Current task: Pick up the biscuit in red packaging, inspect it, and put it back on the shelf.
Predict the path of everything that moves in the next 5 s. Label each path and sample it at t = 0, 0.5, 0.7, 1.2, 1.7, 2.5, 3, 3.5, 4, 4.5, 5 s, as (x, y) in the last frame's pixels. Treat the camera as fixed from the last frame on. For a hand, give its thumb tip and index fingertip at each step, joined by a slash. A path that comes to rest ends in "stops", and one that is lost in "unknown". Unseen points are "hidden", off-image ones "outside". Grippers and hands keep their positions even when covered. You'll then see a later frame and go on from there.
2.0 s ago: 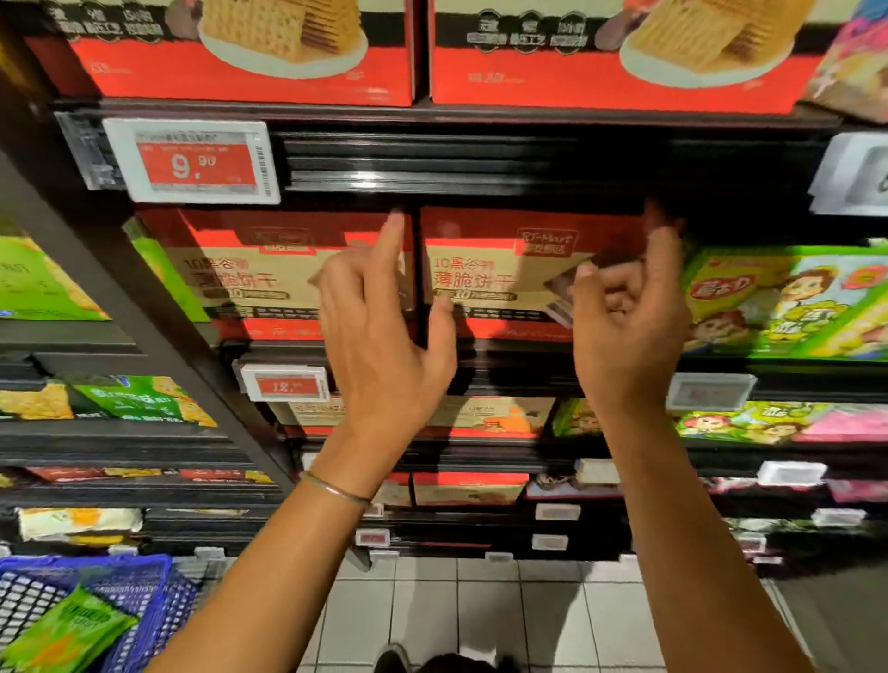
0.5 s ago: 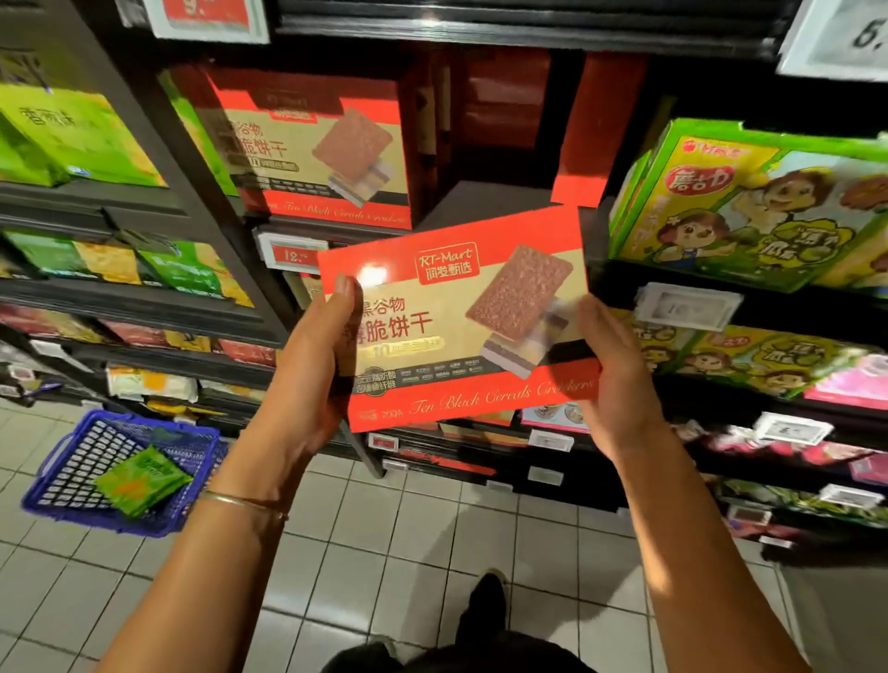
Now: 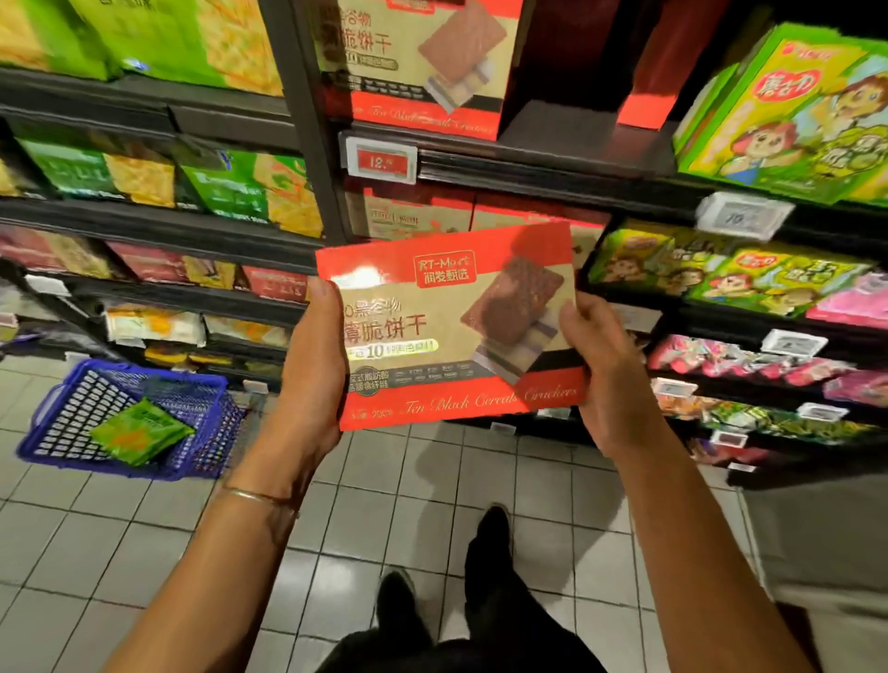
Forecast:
red biscuit box: (452, 326) (435, 387) (433, 390) (427, 395) (461, 392) (446, 419) (444, 432) (442, 452) (434, 454) (408, 444) (426, 436)
left hand: (326, 265)/(385, 284) (327, 382)/(341, 329) (317, 417)/(330, 339) (300, 337)/(365, 371) (338, 376)/(390, 427) (336, 402)/(357, 378) (329, 396)/(352, 385) (389, 483)/(379, 396) (370, 481)/(370, 404) (345, 427)/(387, 454) (336, 423)/(381, 438)
right hand: (560, 306)/(545, 296) (521, 405)/(512, 348) (521, 423)/(513, 346) (534, 361)/(523, 330) (538, 398)/(506, 428) (488, 430)/(458, 451) (486, 444)/(461, 464) (509, 469)/(502, 418) (503, 497)/(498, 418) (514, 367)/(478, 367) (524, 370)/(483, 375)

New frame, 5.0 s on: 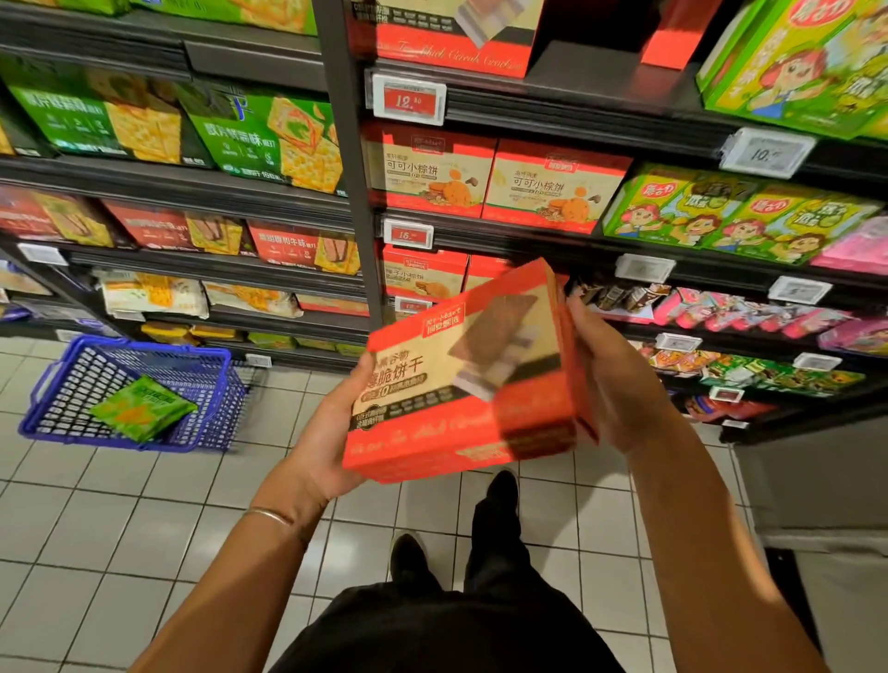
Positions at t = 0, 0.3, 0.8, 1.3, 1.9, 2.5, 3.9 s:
red biscuit box: (465, 372) (465, 365) (446, 361) (456, 386) (460, 387) (461, 399) (447, 401)
left hand: (378, 361)/(420, 376) (376, 367)/(391, 337) (368, 364)/(380, 335) (340, 335)/(397, 348) (347, 333)/(392, 349) (392, 298)/(417, 329) (398, 396)/(428, 424)
right hand: (568, 298)/(522, 308) (542, 342)/(529, 314) (533, 358)/(525, 305) (537, 333)/(502, 352) (554, 345)/(513, 363) (479, 417)/(455, 456) (546, 336)/(515, 336)

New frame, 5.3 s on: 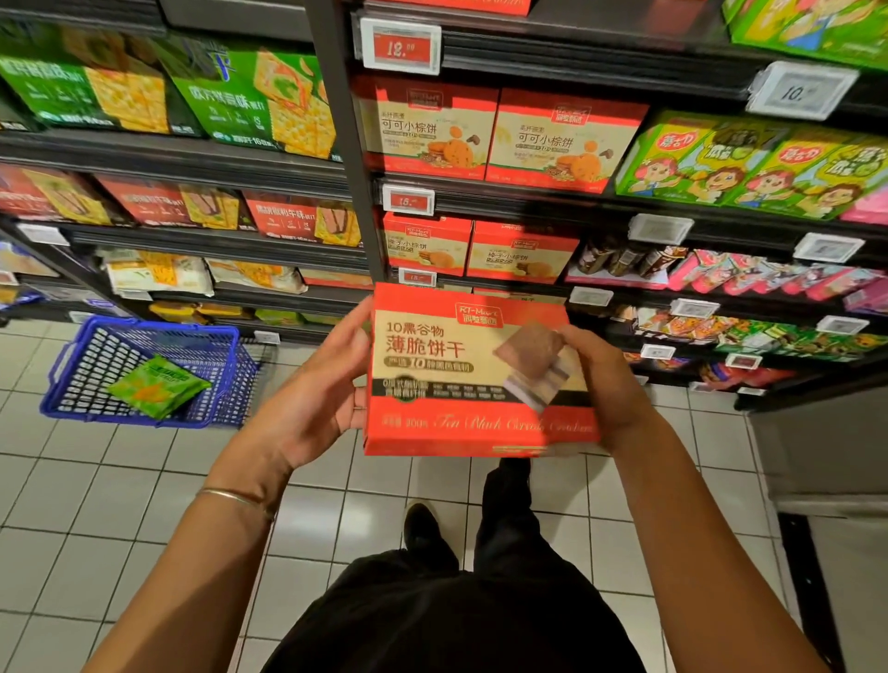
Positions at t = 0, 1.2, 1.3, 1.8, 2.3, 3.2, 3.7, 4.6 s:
red biscuit box: (479, 372) (469, 361) (479, 346) (537, 309) (573, 335) (583, 265) (601, 242) (655, 96)
left hand: (376, 338)/(391, 306) (395, 281)/(432, 317) (397, 301)/(430, 306) (450, 355)/(473, 276) (575, 252)/(582, 215) (530, 111)/(559, 170) (542, 109)/(556, 165) (599, 75)/(553, 79)
right hand: (556, 324)/(519, 326) (535, 338)/(504, 353) (545, 329)/(526, 333) (593, 336)/(609, 281) (603, 274)/(560, 284) (583, 266)/(537, 300) (609, 270)/(552, 300) (781, 35)/(748, 61)

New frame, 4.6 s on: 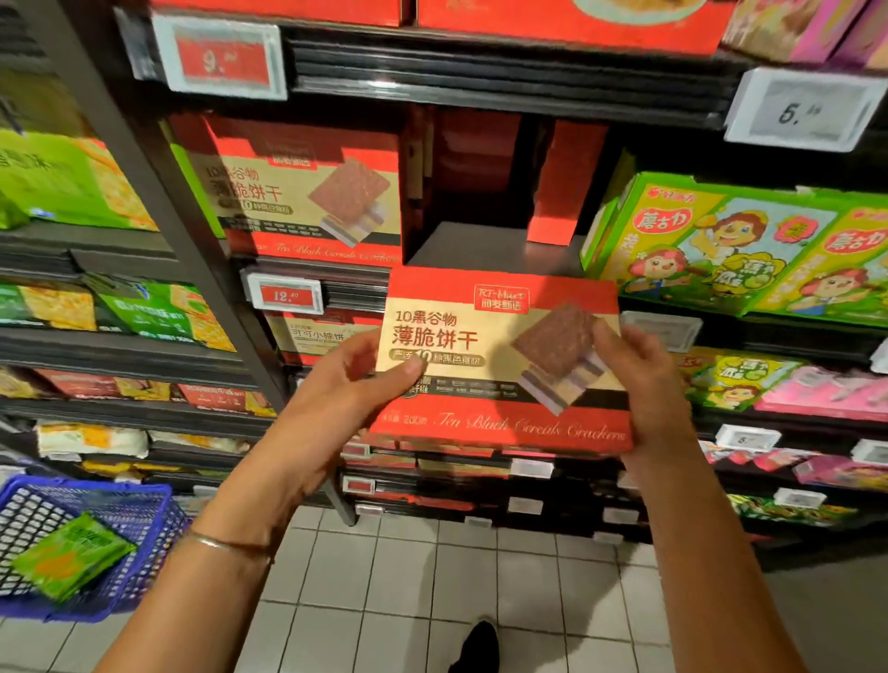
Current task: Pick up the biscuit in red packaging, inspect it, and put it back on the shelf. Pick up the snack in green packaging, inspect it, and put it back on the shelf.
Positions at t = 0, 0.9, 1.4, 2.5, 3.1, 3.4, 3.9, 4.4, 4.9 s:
red biscuit box: (499, 361) (506, 228) (501, 220) (496, 212) stops
green cartoon snack box: (710, 243) (710, 243) (710, 243) (710, 243) (659, 250) (666, 232) (621, 375) (600, 448) (586, 454)
left hand: (427, 363)/(408, 340) (440, 234)/(406, 209) (442, 242)/(406, 206) (455, 241)/(439, 241) (663, 271)/(610, 237) (642, 268)/(621, 223) (602, 375)/(576, 331) (569, 401)/(607, 411) (553, 409)/(598, 433)
right hand: (597, 323)/(592, 319) (594, 228)/(642, 200) (591, 233)/(631, 218) (742, 279)/(792, 273) (780, 274)/(802, 254) (793, 272)/(812, 253) (767, 360)/(727, 311) (707, 401)/(659, 393) (680, 411)/(650, 442)

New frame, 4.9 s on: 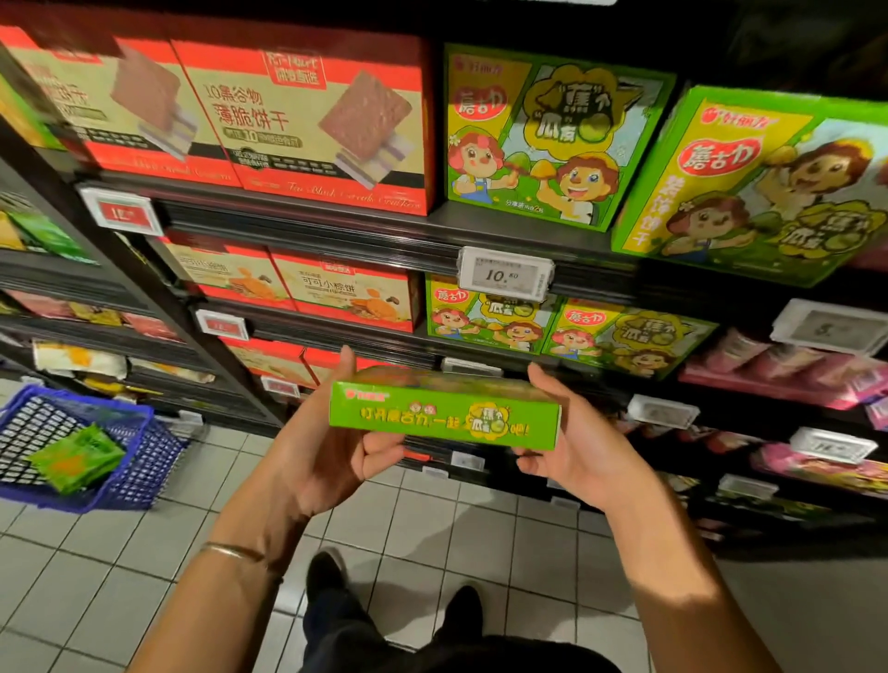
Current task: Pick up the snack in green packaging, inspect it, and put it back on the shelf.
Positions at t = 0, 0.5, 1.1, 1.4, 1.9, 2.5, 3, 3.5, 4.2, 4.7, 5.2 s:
green cartoon snack box: (444, 408) (453, 402) (427, 399) (472, 434) (502, 434) (430, 425) (414, 406) (421, 410) (494, 406) (492, 416) (464, 452)
left hand: (355, 351)/(416, 382) (357, 370)/(398, 389) (407, 388)/(386, 340) (469, 432)/(438, 324) (447, 512)/(471, 424) (342, 381)/(398, 400) (351, 422)/(400, 455) (357, 427)/(411, 453) (382, 400)/(409, 412) (391, 398)/(403, 399) (425, 418)/(438, 407)
right hand: (523, 368)/(491, 399) (510, 391)/(491, 418) (486, 417)/(459, 439) (467, 422)/(440, 430) (522, 387)/(504, 378) (505, 411)/(489, 351) (516, 390)/(472, 420) (524, 390)/(479, 417) (539, 427)/(493, 438) (533, 432)/(484, 437) (509, 452)/(489, 425)

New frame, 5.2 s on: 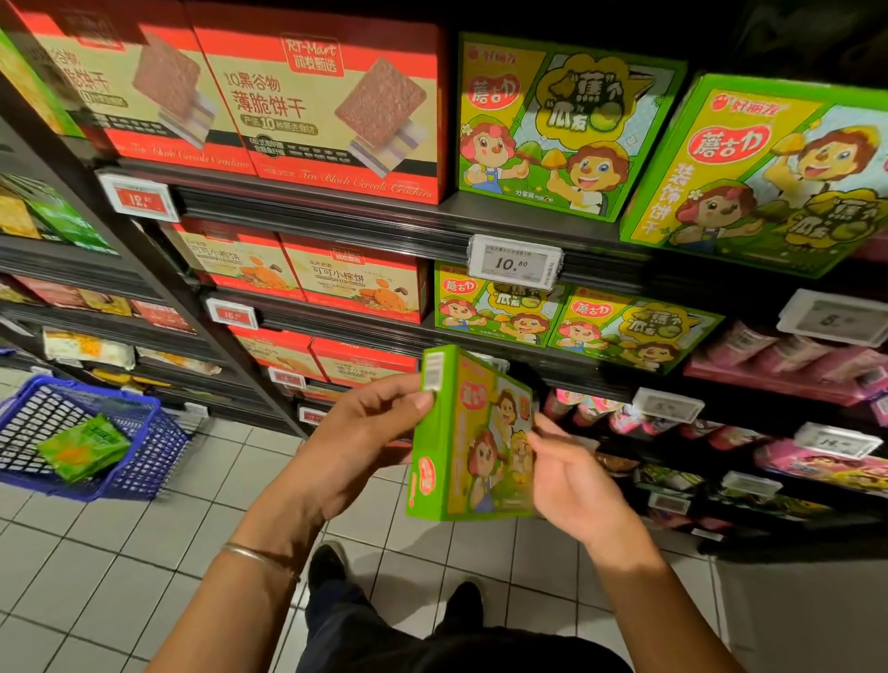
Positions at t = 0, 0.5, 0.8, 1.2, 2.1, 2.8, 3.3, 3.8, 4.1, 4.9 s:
green cartoon snack box: (472, 436) (510, 362) (572, 204) (561, 134) (547, 148) stops
green cartoon snack box: (771, 175) (771, 175) (771, 175) (771, 175) (771, 175) (771, 175) (771, 175) (771, 175) (780, 187) (709, 355)
left hand: (434, 400)/(447, 391) (438, 360)/(444, 339) (406, 164)/(458, 214) (487, 131)/(466, 116) (514, 170)/(441, 127) (507, 171)/(439, 140) (491, 185)/(442, 173) (694, 243)/(670, 198) (729, 234)/(673, 180) (619, 304)/(619, 295)
right hand: (515, 439)/(495, 414) (543, 384)/(554, 348) (624, 265)/(687, 204) (623, 218)/(713, 136) (650, 234)/(672, 202) (608, 226)/(617, 187) (625, 229)/(640, 202) (855, 233)/outside (844, 225)/outside (867, 330)/(835, 271)

